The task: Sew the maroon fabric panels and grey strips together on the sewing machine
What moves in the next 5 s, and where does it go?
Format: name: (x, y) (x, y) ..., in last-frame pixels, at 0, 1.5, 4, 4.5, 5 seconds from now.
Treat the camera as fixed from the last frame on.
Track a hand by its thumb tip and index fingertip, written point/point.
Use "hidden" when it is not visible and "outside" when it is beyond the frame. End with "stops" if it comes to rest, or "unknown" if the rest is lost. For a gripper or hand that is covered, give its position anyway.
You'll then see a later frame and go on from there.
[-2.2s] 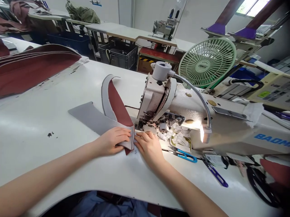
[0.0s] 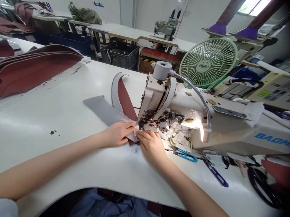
grey strip joined to curved maroon panel: (111, 116) (122, 106) (77, 142) (27, 132) (47, 130)
large maroon panel with black tab: hidden hidden hidden (93, 117) (79, 145)
left hand: (127, 136)/(137, 131) (137, 125)/(138, 126) (97, 134)/(105, 123) (78, 125)/(88, 116) unknown
right hand: (140, 139)/(135, 135) (144, 136)/(141, 129) unknown

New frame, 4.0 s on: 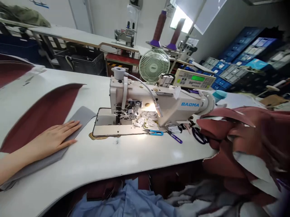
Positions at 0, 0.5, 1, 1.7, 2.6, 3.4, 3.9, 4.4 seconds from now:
grey strip joined to curved maroon panel: (52, 151) outside (6, 147) (44, 135) (53, 134) (53, 131) (56, 129) (61, 130)
large maroon panel with black tab: hidden (71, 109) (57, 149) (60, 177) (70, 172) (78, 163) (79, 165) (82, 164)
left hand: (75, 137)/(81, 126) (48, 134)/(58, 124) unknown

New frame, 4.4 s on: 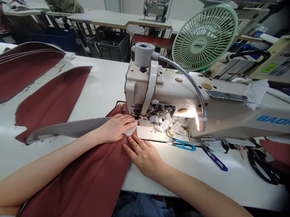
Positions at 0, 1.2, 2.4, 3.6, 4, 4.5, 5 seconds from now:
grey strip joined to curved maroon panel: (75, 128) (78, 126) (82, 118) (85, 111) (83, 114) (65, 133) (74, 138)
large maroon panel with black tab: (91, 172) (94, 172) (87, 163) (80, 159) (73, 168) (48, 195) (67, 180)
small white fabric tab: hidden hidden hidden hidden (161, 126) (134, 131) (131, 130)
left hand: (124, 131)/(136, 123) (125, 127)/(132, 126) (132, 118)/(131, 122) (134, 116)/(135, 117) (131, 120)/(132, 122) (119, 143)/(126, 139) (121, 141)/(128, 135)
right hand: (132, 154)/(125, 145) (136, 153)/(133, 149) (124, 143)/(125, 130) (139, 138)/(137, 129) (159, 129)/(160, 131) (139, 133)/(138, 133) (136, 135)/(132, 135)

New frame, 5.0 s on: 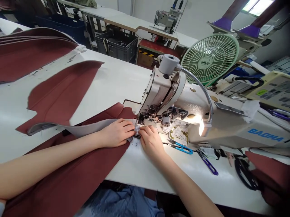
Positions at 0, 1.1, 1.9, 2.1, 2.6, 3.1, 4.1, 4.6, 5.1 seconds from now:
grey strip joined to curved maroon panel: (84, 129) (84, 128) (84, 127) (84, 127) (84, 127) (92, 118) (97, 121) (104, 106) (105, 107)
large maroon panel with black tab: (75, 169) (79, 167) (80, 166) (80, 165) (80, 167) (91, 162) (90, 165) (80, 147) (84, 146)
small white fabric tab: (137, 129) (136, 129) (136, 130) (137, 131) (134, 127) (139, 124) (141, 124) hidden hidden
left hand: (126, 138)/(134, 133) (124, 136)/(132, 130) (125, 138)/(134, 133) (125, 138)/(134, 133) (125, 137)/(134, 130) (132, 128)/(139, 122) (134, 130)/(140, 125) (134, 121)/(140, 119) (135, 121)/(141, 119)
right hand: (142, 134)/(137, 134) (136, 132)/(135, 129) (136, 134)/(136, 132) (142, 134)/(139, 132) (138, 137)/(132, 133) (142, 130)/(139, 124) (144, 133)/(142, 135) (144, 129)/(142, 122) (144, 129)/(142, 121)

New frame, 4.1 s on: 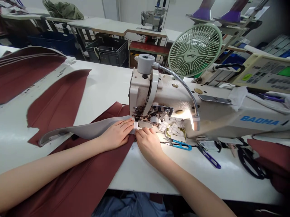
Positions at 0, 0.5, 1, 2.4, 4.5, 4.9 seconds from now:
grey strip joined to curved maroon panel: (88, 130) (95, 113) (96, 114) (87, 151) (91, 181) outside
large maroon panel with black tab: (84, 175) (75, 158) (81, 155) (79, 105) stops
left hand: (128, 133)/(134, 127) (128, 124)/(134, 121) (128, 124)/(135, 120) (44, 159)/(53, 160) unknown
right hand: (139, 135)/(138, 137) (139, 131)/(136, 124) (138, 131)/(135, 123) (96, 133)/(91, 124) (120, 131)/(109, 127) (120, 138)/(114, 135)

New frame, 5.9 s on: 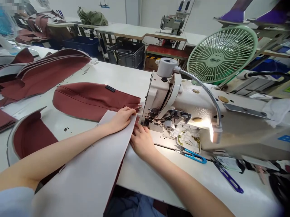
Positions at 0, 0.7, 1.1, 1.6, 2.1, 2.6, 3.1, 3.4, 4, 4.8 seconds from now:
grey strip joined to curved maroon panel: (34, 139) (43, 139) (53, 139) (55, 138) (56, 141) (61, 150) (72, 187) (74, 185) (83, 175) (88, 183)
large maroon panel with black tab: (93, 101) (93, 101) (93, 101) (93, 101) (100, 102) (98, 102) (98, 99) (98, 98) stops
wide grey-backed fabric panel: (88, 172) (96, 169) (101, 168) (104, 168) (104, 166) (111, 163) (115, 155) (116, 152) (122, 141) (124, 141)
left hand: (129, 117)/(136, 116) (137, 122)/(141, 124) (139, 124)/(145, 126) (140, 123)/(144, 125) (139, 130)/(146, 126) (140, 130)/(145, 125) (137, 129)/(145, 133) (135, 144)/(143, 138) (137, 135)/(147, 136) (136, 137)/(145, 137)
right hand: (129, 137)/(130, 136) (139, 144)/(137, 142) (143, 147)/(141, 146) (144, 145)/(142, 144) (139, 156)/(138, 154) (142, 151)/(140, 150) (137, 167)/(135, 158) (133, 172)/(131, 162) (140, 158)/(138, 154) (236, 173)/(230, 169)

